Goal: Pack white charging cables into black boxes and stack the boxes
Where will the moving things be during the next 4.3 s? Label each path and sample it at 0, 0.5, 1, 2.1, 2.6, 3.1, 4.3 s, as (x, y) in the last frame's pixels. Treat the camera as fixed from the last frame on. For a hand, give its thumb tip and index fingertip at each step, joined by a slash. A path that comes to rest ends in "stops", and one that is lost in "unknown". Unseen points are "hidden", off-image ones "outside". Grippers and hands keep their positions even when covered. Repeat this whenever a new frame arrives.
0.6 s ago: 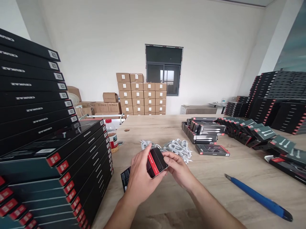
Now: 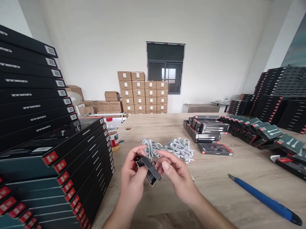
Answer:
black cable box with red stripe: (149, 170) (155, 169) (159, 172) (160, 173) (163, 162) (74, 127) outside
left hand: (147, 163)/(144, 149) (151, 157)/(146, 147) (149, 161)/(146, 154) (153, 163)/(159, 158) (140, 156)/(141, 153) (142, 170)/(146, 162) (143, 171)/(145, 167)
right hand: (163, 166)/(157, 153) (164, 162)/(166, 149) (167, 160)/(169, 152) (171, 162)/(164, 159) (176, 149)/(177, 140) (99, 107)/(105, 111) (33, 176)/(39, 137)

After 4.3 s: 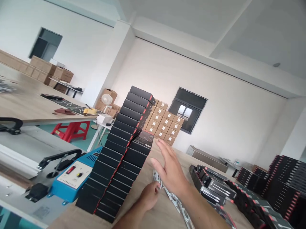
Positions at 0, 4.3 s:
left hand: (159, 190)/(161, 188) (177, 184)/(176, 185)
right hand: (153, 159)/(155, 142) (182, 205)/(192, 184)

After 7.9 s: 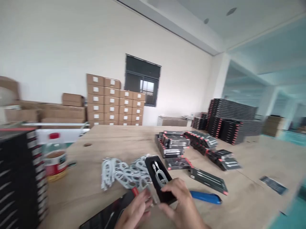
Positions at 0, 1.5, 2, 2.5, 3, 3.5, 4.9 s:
black cable box with red stripe: (110, 214) (110, 214) outside outside outside outside (116, 215)
black insert tray with white cable: (160, 179) (135, 202) (150, 168) (144, 171) (139, 180) (137, 185) (132, 173)
left hand: (142, 199)/(149, 190) (124, 182)/(130, 184) (124, 228)/(136, 199) (113, 214)/(122, 180) (107, 218)/(121, 180) (104, 226)/(123, 184) (129, 208)/(121, 173)
right hand: (159, 202)/(161, 192) (150, 169)/(149, 168) (163, 161)/(164, 157) (158, 163)/(158, 156) (153, 167)/(152, 159) (152, 168)/(150, 161) (137, 185)/(135, 172)

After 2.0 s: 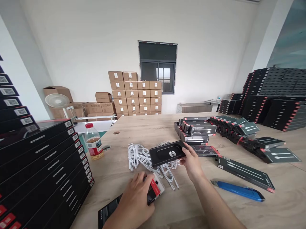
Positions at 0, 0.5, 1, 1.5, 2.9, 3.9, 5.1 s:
black cable box with red stripe: (129, 204) (118, 200) (114, 197) (115, 199) (137, 193) (143, 193) (142, 202)
black insert tray with white cable: (168, 153) (162, 156) (157, 164) (156, 168) (148, 158) (144, 160) hidden
left hand: (147, 203)/(156, 180) (136, 190)/(141, 162) (132, 192)/(140, 162) (130, 198)/(142, 166) (147, 189)/(138, 157) (148, 193)/(132, 163) (131, 188)/(137, 185)
right hand: (181, 147)/(182, 142) (175, 148)/(176, 142) (170, 153)/(169, 145) (169, 153)/(167, 147) (153, 170)/(151, 157) (154, 164)/(147, 146) (152, 182)/(148, 181)

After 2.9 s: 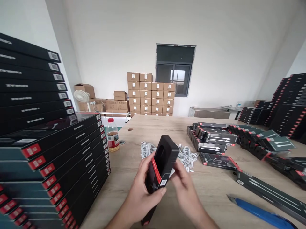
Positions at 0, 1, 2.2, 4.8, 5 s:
black cable box with red stripe: (153, 188) (157, 190) (158, 197) (63, 120) (63, 120)
left hand: (163, 186)/(155, 154) (164, 190)/(149, 159) (151, 181)/(157, 179) (156, 178)/(162, 177) (156, 177)/(161, 178)
right hand: (170, 169)/(168, 156) (172, 163)/(166, 145) (171, 180)/(167, 178) (181, 121)/(175, 122) (210, 142)/(205, 142)

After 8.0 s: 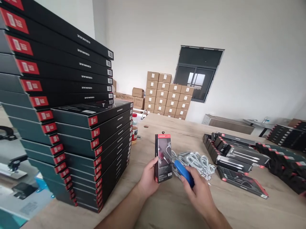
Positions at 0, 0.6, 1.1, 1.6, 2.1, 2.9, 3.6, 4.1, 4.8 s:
blue utility knife: (183, 172) (176, 176) (176, 177) (175, 175) (185, 173) (181, 173) (178, 177) stops
left hand: (158, 156)/(165, 156) (155, 154)/(163, 154) (155, 155)/(163, 155) (157, 153)/(167, 153) (157, 152)/(171, 156) (160, 155)/(172, 157) (156, 152)/(170, 155) stops
right hand: (183, 177)/(182, 170) (177, 181)/(175, 174) (177, 181)/(174, 175) (176, 178)/(174, 173) (185, 177)/(183, 171) (181, 176)/(180, 172) (179, 180)/(178, 177) (177, 180)/(177, 180) (179, 178)/(178, 173)

